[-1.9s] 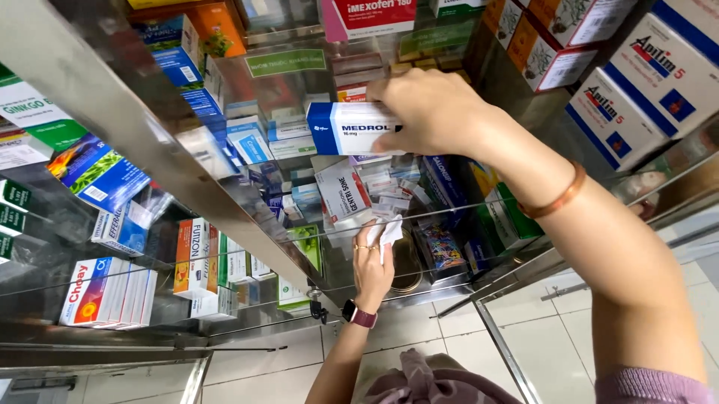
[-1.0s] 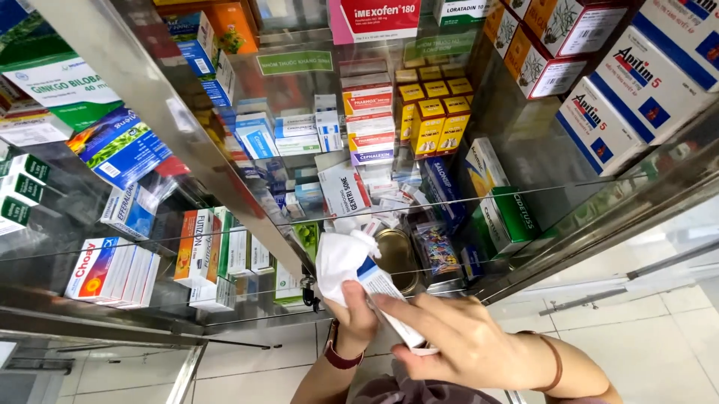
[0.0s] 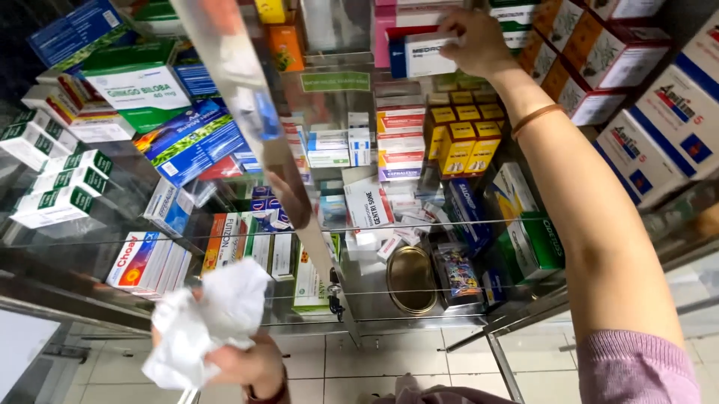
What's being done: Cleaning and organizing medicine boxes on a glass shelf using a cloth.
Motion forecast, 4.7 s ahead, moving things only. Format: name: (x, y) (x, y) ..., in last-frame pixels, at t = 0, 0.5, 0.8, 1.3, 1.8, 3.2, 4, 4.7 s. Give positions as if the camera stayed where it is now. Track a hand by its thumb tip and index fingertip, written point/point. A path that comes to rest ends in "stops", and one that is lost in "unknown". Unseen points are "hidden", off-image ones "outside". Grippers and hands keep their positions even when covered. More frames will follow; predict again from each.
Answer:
white cloth: (208, 320) (274, 102) (275, 48) (342, 57) (349, 114) (460, 178) (470, 189) (463, 194)
blue Nhiet Mieng PV box: (189, 143) (189, 143) (189, 143) (189, 143) (189, 143) (171, 146) (227, 155) (309, 125)
left hand: (214, 343)/(159, 322) (246, 101)/(268, 88) (314, 101)/(335, 69) (108, 143)/(174, 139) (115, 164)/(147, 160) (202, 174)/(144, 132) (255, 126)/(208, 61) (327, 120)/(322, 83)
right hand: (443, 49)/(447, 31) (366, 46)/(389, 7) (310, 111)/(303, 90) (327, 80)/(323, 70) (349, 140)/(321, 133) (434, 199)/(427, 170) (451, 216)/(440, 179) (454, 212)/(436, 187)

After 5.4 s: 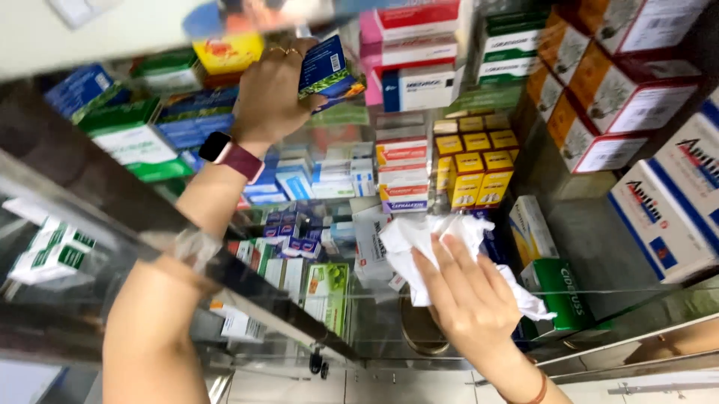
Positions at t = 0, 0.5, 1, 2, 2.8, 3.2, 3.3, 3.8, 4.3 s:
white cloth: (449, 256) (454, 258) (459, 263) (471, 292) (421, 320) (493, 327) (473, 321) (467, 392) (460, 389)
blue Nhiet Mieng PV box: (326, 73) hidden hidden (321, 96) stops
blue Nhiet Mieng PV box: (200, 116) hidden hidden (2, 247) (413, 397) (461, 372) (451, 362) (417, 397) (401, 388)
left hand: (323, 100)/(310, 51) (311, 90)/(312, 54) (295, 107)/(297, 74) (80, 292)/(32, 229) outside/(403, 336) (417, 393)/(419, 339) (417, 384)/(416, 336) outside/(377, 334) outside/(361, 360)
right hand: (438, 264)/(423, 246) (451, 273)/(433, 253) (456, 280)/(435, 254) (473, 317)/(449, 283) (458, 352)/(433, 335) (523, 366)/(498, 334) (496, 384)/(473, 336) outside/(431, 367) outside/(434, 371)

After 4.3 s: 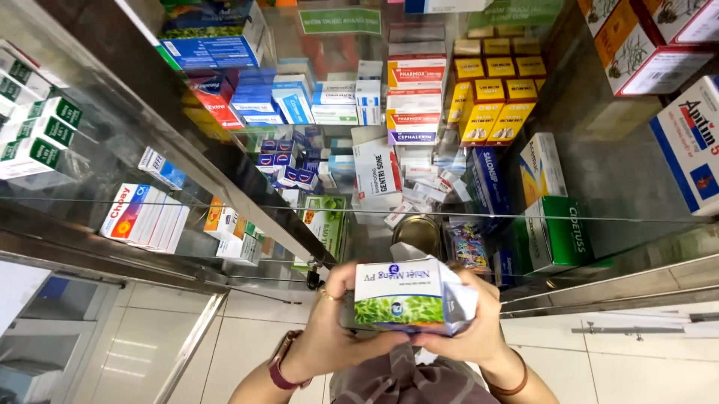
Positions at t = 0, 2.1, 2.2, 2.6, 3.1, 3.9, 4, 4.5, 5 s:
white cloth: (458, 301) (436, 279) (439, 283) (430, 288) (411, 303) (396, 265) (408, 259) (409, 338) (396, 287)
blue Nhiet Mieng PV box: (401, 295) hidden outside stops
blue Nhiet Mieng PV box: (213, 36) (213, 36) (213, 36) (224, 15) (242, 330) (380, 322) (388, 315) (403, 285) (176, 351)
right hand: (414, 337)/(434, 284) (435, 272)/(438, 272) (439, 274)/(442, 274) (441, 282)/(438, 278) (419, 342)/(417, 309) (406, 336)/(396, 266) (410, 328)/(408, 262) (404, 321)/(403, 267) (391, 317)/(394, 280)

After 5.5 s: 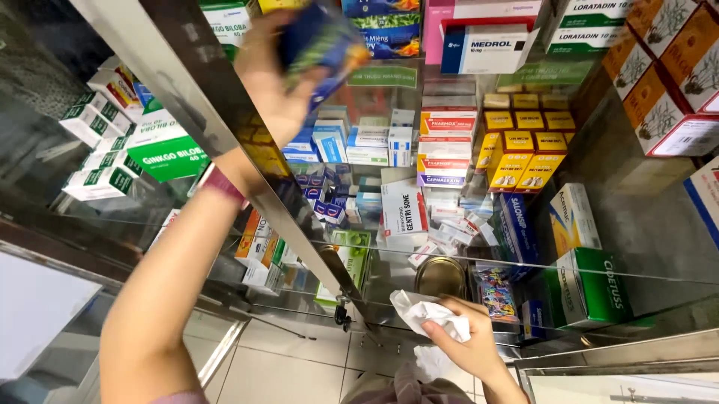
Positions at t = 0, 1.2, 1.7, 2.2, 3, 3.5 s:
white cloth: (430, 320) (440, 312) (441, 315) (436, 314) (411, 311) outside
blue Nhiet Mieng PV box: (322, 47) outside hidden hidden hidden hidden
blue Nhiet Mieng PV box: hidden hidden hidden hidden (377, 377) (408, 340)
left hand: (315, 70)/(284, 19) (380, 58)/(385, 23) (151, 83)/(142, 54) unknown
right hand: (425, 324)/(430, 316) (437, 316)/(440, 309) (438, 318)/(440, 311) (436, 319)/(437, 309) (408, 370)/(404, 328) (428, 388)/(425, 326)

